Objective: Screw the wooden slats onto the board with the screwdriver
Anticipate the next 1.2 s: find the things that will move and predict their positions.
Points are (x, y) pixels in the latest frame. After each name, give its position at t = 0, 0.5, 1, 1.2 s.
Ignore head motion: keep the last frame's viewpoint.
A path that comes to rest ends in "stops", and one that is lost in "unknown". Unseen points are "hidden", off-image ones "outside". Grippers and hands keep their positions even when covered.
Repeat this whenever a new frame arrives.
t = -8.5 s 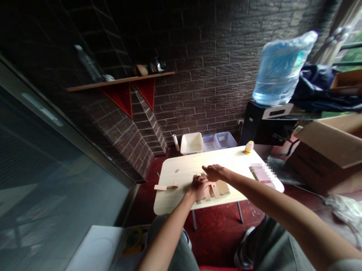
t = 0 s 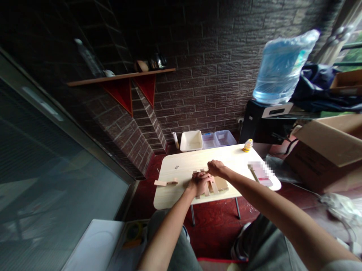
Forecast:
yellow and black screwdriver: hidden (213, 170) (222, 167) (228, 179)

